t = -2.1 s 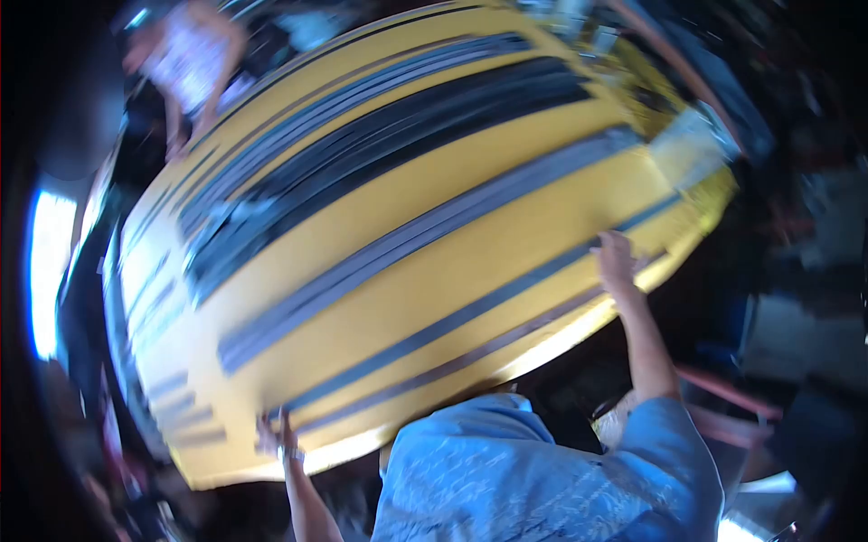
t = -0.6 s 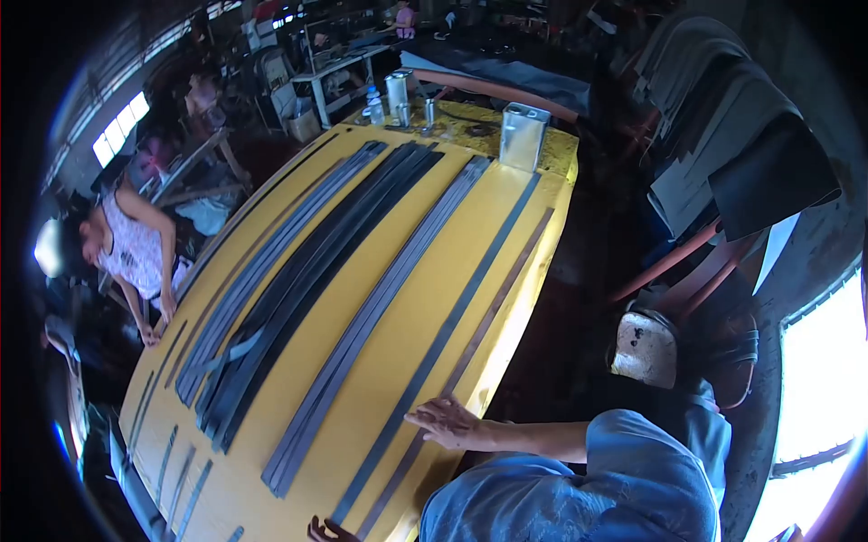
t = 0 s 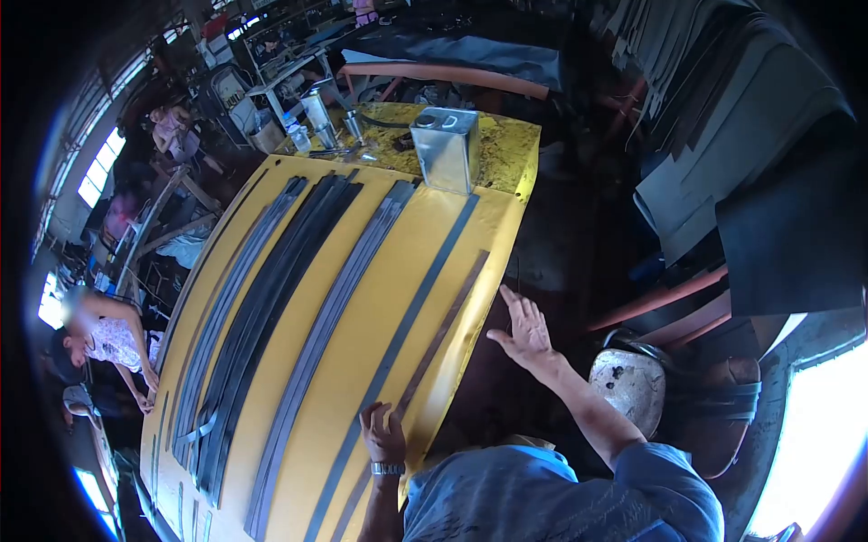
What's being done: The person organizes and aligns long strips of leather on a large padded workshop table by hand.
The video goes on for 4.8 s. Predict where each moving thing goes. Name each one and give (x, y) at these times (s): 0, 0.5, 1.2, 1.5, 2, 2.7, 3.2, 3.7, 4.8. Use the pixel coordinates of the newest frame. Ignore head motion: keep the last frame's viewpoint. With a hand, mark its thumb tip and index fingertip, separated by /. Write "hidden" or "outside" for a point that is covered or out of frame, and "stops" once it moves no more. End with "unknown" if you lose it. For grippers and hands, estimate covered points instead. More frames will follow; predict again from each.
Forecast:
rectangular metal can: (446, 150) (446, 150) (451, 132) (451, 114) (446, 116) (443, 130) stops
left hand: (391, 415)/(388, 407) (419, 201)/(389, 175) (433, 115)/(424, 127) (434, 100)/(423, 106) (426, 112)/(399, 122) outside (314, 516)/(319, 499) outside outside
right hand: (492, 334)/(502, 289) (485, 218)/(506, 176) (464, 157)/(478, 122) (465, 136)/(480, 106) (461, 140)/(471, 110) (383, 324)/(356, 296) (357, 436)/(324, 428) (343, 478)/(324, 466) (344, 479)/(323, 466)

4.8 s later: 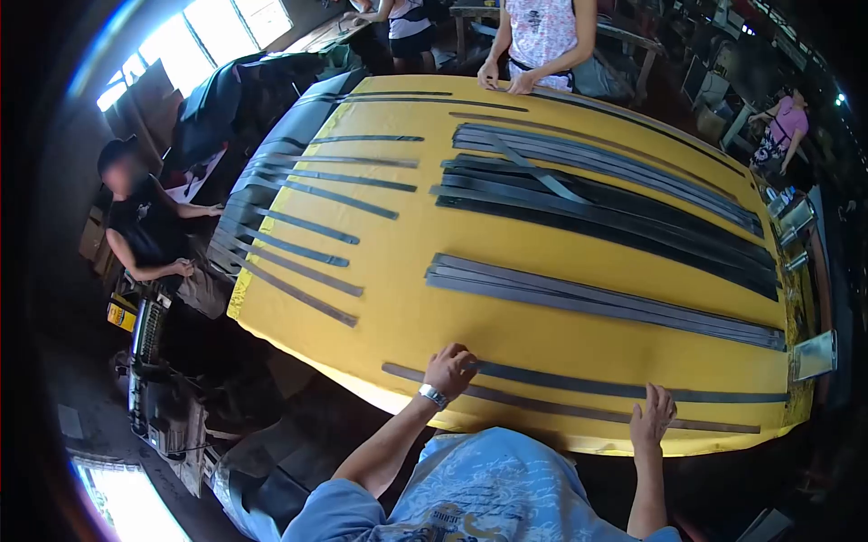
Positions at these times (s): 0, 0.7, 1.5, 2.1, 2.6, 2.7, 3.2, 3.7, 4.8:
brown-grey leather strip: (570, 411) (573, 405) (557, 412) (538, 419) (558, 422) (562, 419) (576, 423) (576, 430) (561, 430)
left hand: (474, 369)/(471, 360) (389, 371)/(387, 359) (376, 368)/(376, 358) (331, 360)/(321, 356) (393, 371)/(387, 369) (401, 370)/(394, 368) (398, 372)/(397, 370) (420, 370)/(422, 367) (433, 365)/(438, 354)
right hand: (637, 406)/(651, 385) (465, 397)/(468, 377) (554, 420)/(554, 411) (694, 423)/(694, 415) (723, 428)/(725, 424) (726, 428)/(729, 422) (620, 405)/(625, 389) (463, 388)/(467, 380) (472, 365)/(473, 365)

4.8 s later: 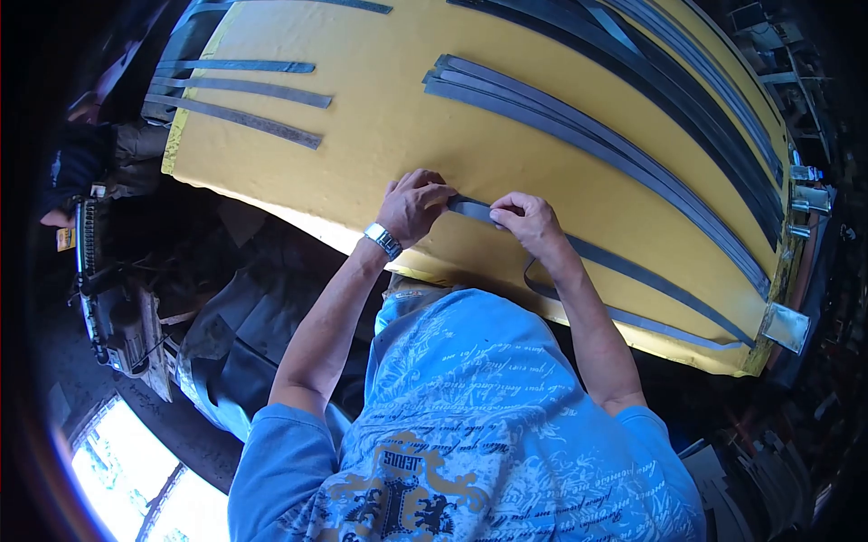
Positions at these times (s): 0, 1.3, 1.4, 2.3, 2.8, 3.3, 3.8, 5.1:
brown-grey leather strip: (556, 294) (548, 291) (549, 292) (592, 302) (584, 299) stops

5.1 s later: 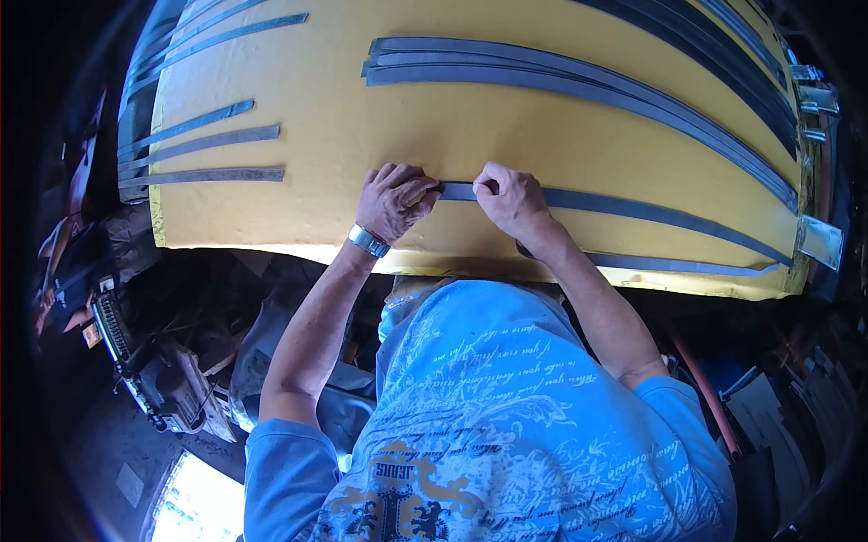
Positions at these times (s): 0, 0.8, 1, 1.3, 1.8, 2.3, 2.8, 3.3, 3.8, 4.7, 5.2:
brown-grey leather strip: (597, 259) (597, 260) (598, 260) (601, 261) (602, 262) (602, 263) (603, 262) (604, 263) (600, 262) (637, 293) (639, 293)
left hand: (431, 197)/(431, 183) (433, 196)/(432, 185) (432, 196)/(433, 186) (430, 195)/(433, 185) (377, 182)/(380, 161) (419, 187)/(414, 169) (423, 188)/(408, 165) (421, 188)/(415, 166) (462, 197)/(463, 195) (479, 199)/(477, 187) (481, 198)/(478, 190)

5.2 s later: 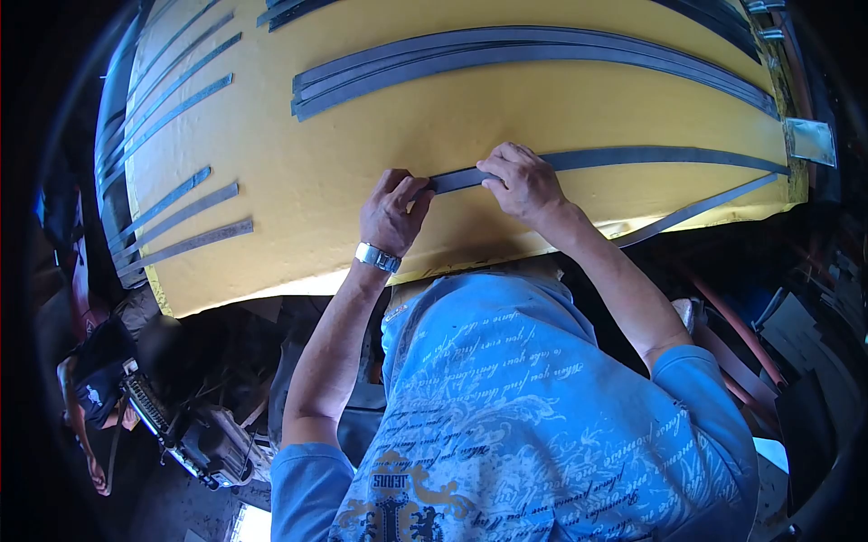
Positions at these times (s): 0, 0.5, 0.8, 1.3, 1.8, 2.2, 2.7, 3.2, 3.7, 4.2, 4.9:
brown-grey leather strip: (621, 243) (620, 243) (631, 240) (568, 166) (561, 164) (553, 164) (553, 166) (550, 165) (546, 166) (602, 171) (606, 158)
left hand: (429, 193)/(424, 185) (435, 201)/(454, 185) (470, 186)/(470, 182) (480, 184)/(480, 169) (482, 185)/(488, 174) (480, 185)/(491, 176) (479, 186)/(492, 175) (478, 191)/(490, 176) (450, 214)/(440, 191) (546, 173)/(548, 166) (543, 174)/(548, 162)
right hand: (489, 181)/(486, 169) (490, 180)/(485, 167) (498, 185)/(493, 165) (558, 169)/(556, 154) (558, 172)/(556, 157) (557, 170)/(556, 158) (557, 171)/(556, 160) (556, 173)/(555, 160) (556, 173)/(555, 160) (600, 185)/(597, 149) (610, 166)/(607, 151)

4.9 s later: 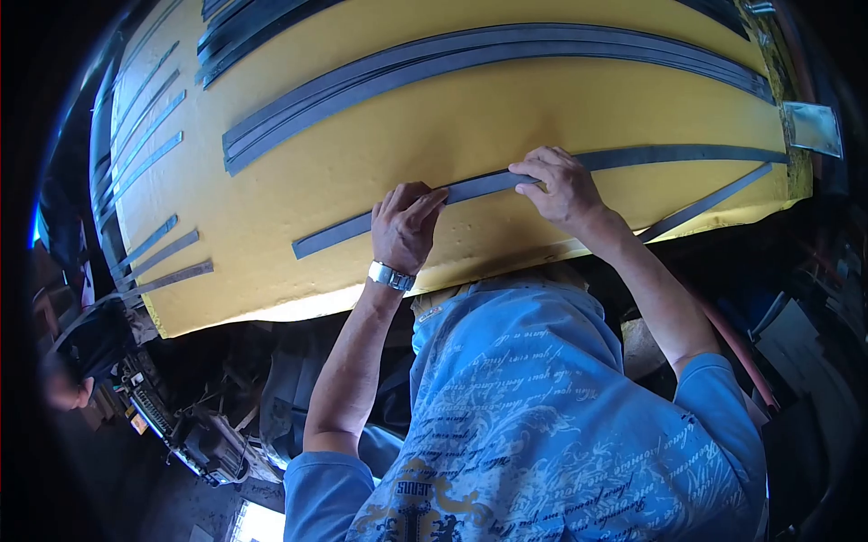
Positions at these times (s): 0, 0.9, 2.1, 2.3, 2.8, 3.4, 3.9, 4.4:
brown-grey leather strip: (515, 178) (516, 178) (574, 169) (570, 168) (566, 168) (565, 169) (649, 167) (639, 157)
left hand: (439, 206)/(442, 193) (446, 204)/(445, 196) (510, 187)/(507, 178) (516, 188)/(510, 175) (514, 186)/(509, 174) (535, 188)/(542, 178) (567, 178)/(564, 173) (566, 176)/(568, 160)
right hand: (524, 185)/(519, 168) (521, 186)/(516, 171) (577, 175)/(578, 159) (575, 172)/(576, 159) (574, 172)/(574, 161) (572, 174)/(572, 162) (664, 178)/(659, 155) (649, 164)/(647, 150)

